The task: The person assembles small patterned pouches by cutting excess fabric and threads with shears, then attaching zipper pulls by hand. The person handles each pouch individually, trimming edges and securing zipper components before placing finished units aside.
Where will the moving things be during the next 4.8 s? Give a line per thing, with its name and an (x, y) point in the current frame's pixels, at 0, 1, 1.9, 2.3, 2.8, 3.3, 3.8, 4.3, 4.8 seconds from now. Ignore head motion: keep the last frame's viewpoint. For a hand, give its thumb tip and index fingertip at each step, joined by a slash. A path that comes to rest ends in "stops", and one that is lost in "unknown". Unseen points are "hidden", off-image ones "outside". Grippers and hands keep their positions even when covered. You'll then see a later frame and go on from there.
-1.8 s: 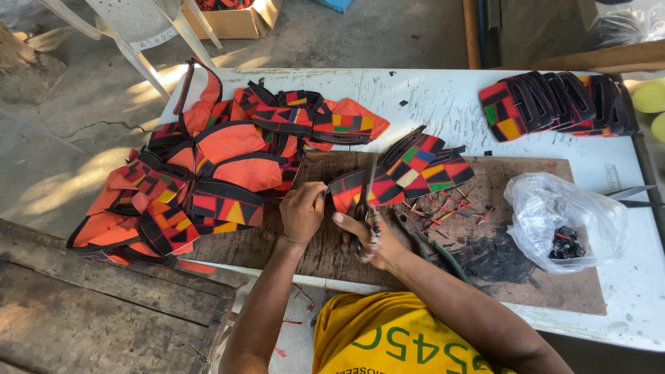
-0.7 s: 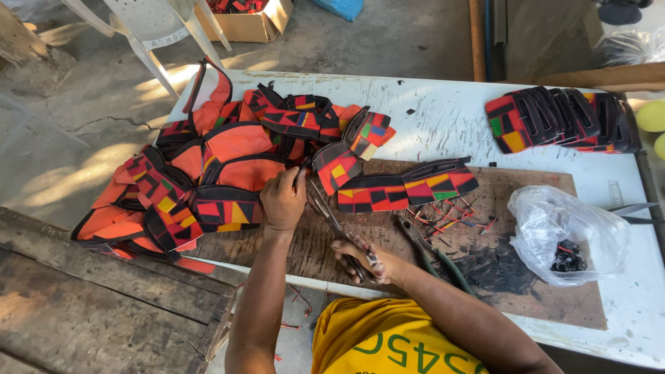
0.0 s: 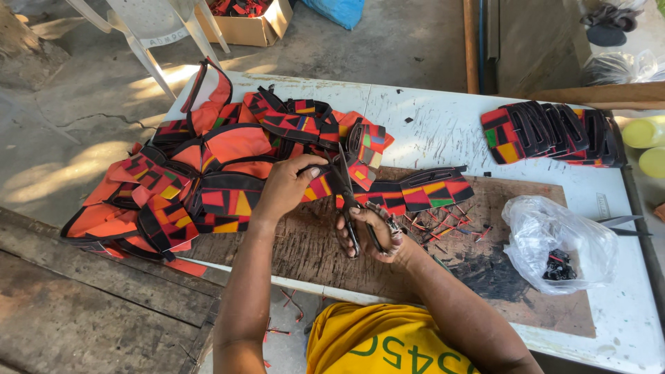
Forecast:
large metal shears with wrapped handles: (351, 204) (351, 209) (484, 218) (475, 221) (383, 187) (414, 204) (479, 262) (651, 154) (489, 150)
long chain of patterned, orange-backed pouches: (212, 187) (211, 183) (241, 179) (241, 179) (208, 195) (224, 166) (285, 205) (290, 183) (265, 190)
patterned zipper pouch section: (359, 156) (367, 155) (428, 151) (442, 186) stops
patterned zipper pouch section: hidden hidden hidden hidden (334, 212) (348, 226) (415, 294) (511, 178) (449, 178)
left hand: (319, 171)/(323, 161) (319, 169)/(316, 165) (397, 164)/(399, 149) (328, 185)/(322, 165) (316, 205)/(307, 198) (215, 120)/(210, 130) (208, 199)/(211, 193) (207, 90)/(200, 110) (343, 185)/(329, 156)
right hand: (353, 209)/(344, 228) (345, 218)/(358, 234) (454, 225)/(458, 230) (446, 235)/(455, 240) (357, 214)/(370, 189) (373, 231)/(380, 204) (445, 297)/(455, 268) (570, 180)/(599, 173) (478, 169)/(493, 164)

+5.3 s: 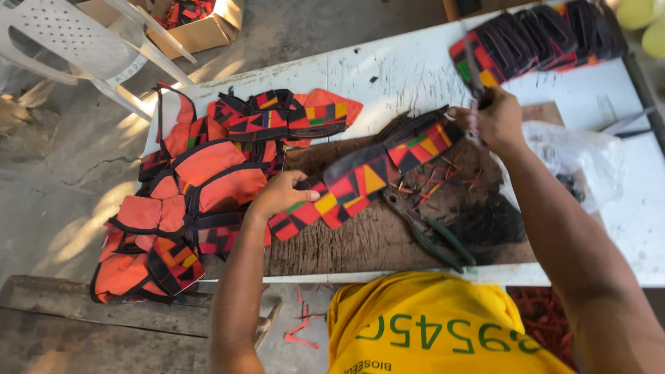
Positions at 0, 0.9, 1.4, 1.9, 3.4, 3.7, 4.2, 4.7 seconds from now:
large metal shears with wrapped handles: (477, 91) (352, 198) (396, 187) (370, 224) (341, 230) (349, 226) (332, 218) (322, 215)
long chain of patterned, orange-backed pouches: (218, 208) (205, 218) (195, 215) (204, 211) (200, 216) stops
patterned zipper pouch section: (421, 143) (411, 161) (401, 156) (409, 156) (382, 165) (376, 168) (358, 166) (353, 166)
left hand: (315, 198)/(310, 186) (323, 209)/(324, 197) (333, 205)/(331, 197) (324, 211)/(310, 178) (284, 201)/(298, 193) (279, 184)/(277, 164) (279, 188)/(279, 172) (284, 189)/(284, 173)
right hand: (450, 110)/(472, 106) (336, 212)/(348, 202) (376, 206)/(388, 205) (363, 226)/(363, 247) (338, 227)/(342, 254) (346, 235)/(352, 255) (337, 225)/(337, 252) (317, 215)/(324, 239)

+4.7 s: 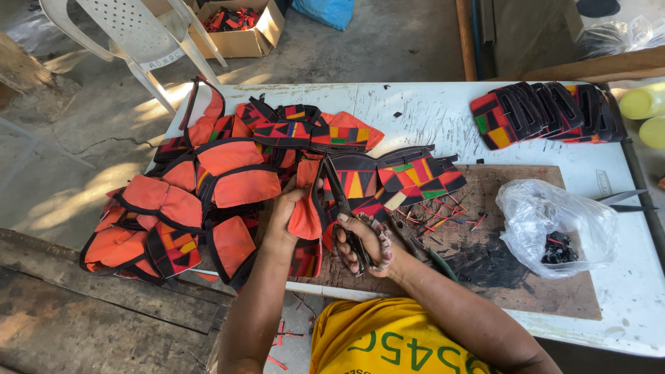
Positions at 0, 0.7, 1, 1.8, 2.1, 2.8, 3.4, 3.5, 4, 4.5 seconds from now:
large metal shears with wrapped handles: (346, 215) (346, 216) (347, 215) (343, 202) (362, 215) (375, 226) (378, 220) (381, 218) (432, 190) (482, 205)
patterned zipper pouch section: (376, 177) (374, 179) (374, 179) (372, 174) (380, 170) (371, 162) (362, 165) (359, 165) (358, 176) (353, 173)
left hand: (306, 187)/(309, 172) (303, 186)/(305, 172) (305, 187)/(307, 172) (313, 190)/(317, 172) (303, 182)/(304, 175) (318, 185)/(315, 173) (323, 187)/(318, 184) (320, 184)/(316, 179) (264, 154)/(258, 152) (349, 180)/(328, 156)
right hand: (342, 215)/(344, 239) (340, 218)/(346, 242) (342, 215)/(348, 239) (349, 203)/(341, 231) (357, 223)/(356, 242) (362, 239)/(367, 237) (391, 231)/(377, 255) (381, 236)/(380, 254) (398, 206)/(407, 214) (451, 211)/(456, 220)

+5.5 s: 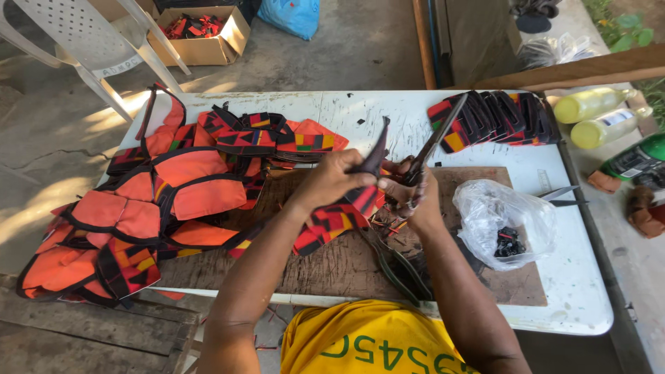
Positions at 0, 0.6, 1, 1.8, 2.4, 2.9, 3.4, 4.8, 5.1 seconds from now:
large metal shears with wrapped handles: (416, 168) (540, 124) (509, 170) (323, 238) (315, 242) (318, 242) (322, 251) (331, 225) (341, 246)
long chain of patterned, orange-backed pouches: (187, 210) (187, 206) (179, 212) (165, 215) (163, 218) (161, 215) (166, 217) stops
patterned zipper pouch section: (353, 197) (459, 158) (389, 194) (335, 181) (331, 184) (331, 183) (334, 188) (323, 190) (324, 185)
patterned zipper pouch section: hidden hidden hidden hidden hidden hidden hidden (286, 233) (266, 241)
left hand: (368, 177)/(363, 172) (286, 257)/(295, 241) (285, 227)/(287, 216) (289, 215)/(279, 223) (287, 218)/(278, 228) (279, 212)/(275, 202) (263, 199)/(268, 191) (284, 214)/(279, 208) (247, 229)/(242, 219)
right hand: (385, 180)/(403, 171) (473, 156)/(484, 119) (487, 159)/(495, 171) (318, 235)/(327, 261) (309, 240)/(315, 268) (307, 244)/(317, 267) (323, 238)/(313, 275) (326, 237)/(330, 253) (325, 285)/(327, 260)

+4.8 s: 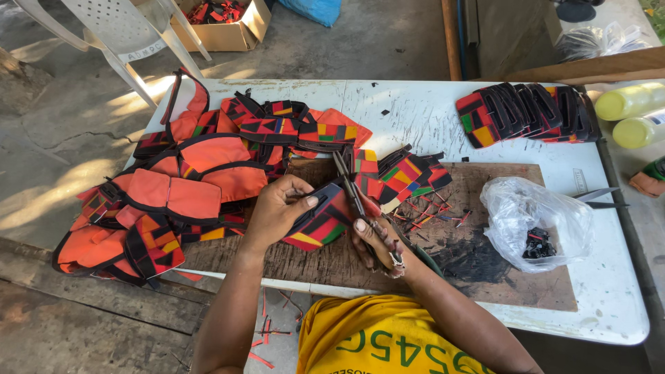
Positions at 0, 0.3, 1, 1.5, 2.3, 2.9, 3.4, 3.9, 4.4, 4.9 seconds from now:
large metal shears with wrapped handles: (362, 213) (374, 233) (571, 158) (533, 142) (363, 221) (365, 221) (359, 214) (363, 207) (487, 181) (640, 187)
long chain of patterned, orange-backed pouches: (199, 195) (204, 195) (227, 193) (229, 212) (203, 202) (203, 200) (203, 201) (202, 201) (207, 193) (211, 205)
patterned zipper pouch section: (317, 218) (300, 225) (438, 189) (447, 169) (380, 167) stops
patterned zipper pouch section: hidden hidden hidden hidden hidden hidden hidden hidden (410, 220) (499, 276)
left hand: (316, 200)/(311, 194) (282, 212)/(278, 202) (239, 216)/(238, 194) (365, 234)/(358, 207) (313, 193)/(309, 189) (306, 191)/(304, 187) (317, 204)/(314, 203) (326, 216)/(321, 214) (278, 232)/(279, 190) (310, 267)/(307, 251)
right hand: (356, 224)/(359, 241) (358, 271)/(359, 246) (471, 188)/(474, 188) (542, 138)/(524, 145) (373, 218)/(368, 253) (375, 219)/(370, 254) (367, 213)/(357, 246) (355, 213)/(349, 231) (433, 226)/(431, 211) (595, 89)/(585, 99)

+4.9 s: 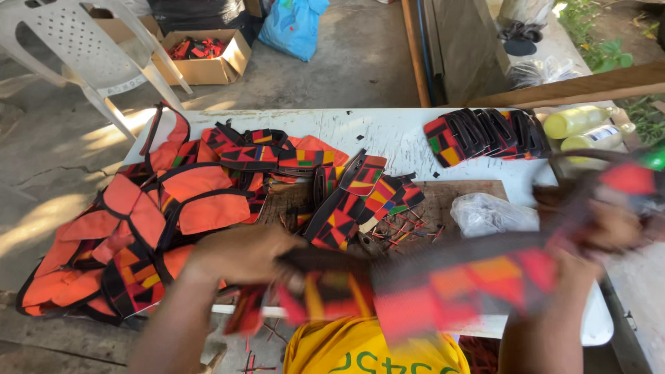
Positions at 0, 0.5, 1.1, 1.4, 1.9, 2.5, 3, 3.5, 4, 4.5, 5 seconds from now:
large metal shears with wrapped handles: (582, 197) (451, 213) (371, 227) (359, 221) (348, 220) (346, 216) (344, 214) (340, 211) (337, 213) (370, 217) (600, 216)
long chain of patterned, orange-backed pouches: (187, 229) (195, 209) (195, 205) (199, 213) (193, 216) (190, 216) (188, 213) (188, 211) (190, 213) (193, 214) (197, 213)
patterned zipper pouch section: (468, 286) (396, 176) (387, 173) (388, 180) (381, 181) (382, 180) (381, 178) (378, 178) (379, 180) (385, 185) (385, 185)
left hand: (288, 287)/(285, 272) (324, 213)/(306, 195) (311, 183)/(306, 180) (310, 193)/(305, 191) (300, 188)/(294, 189) (300, 188)/(295, 189) (297, 187)/(292, 190) (298, 188)/(293, 190) (304, 204)/(301, 201) (316, 216)/(304, 214) (289, 247)/(274, 241)
right hand: (537, 113)/(530, 122) (450, 211)/(438, 233) (372, 235)/(364, 260) (364, 224)/(357, 252) (351, 223)/(347, 252) (349, 219)/(344, 247) (348, 219)/(343, 248) (343, 219)/(340, 247) (329, 216)/(326, 239) (344, 216)/(343, 217) (527, 190)/(538, 183)

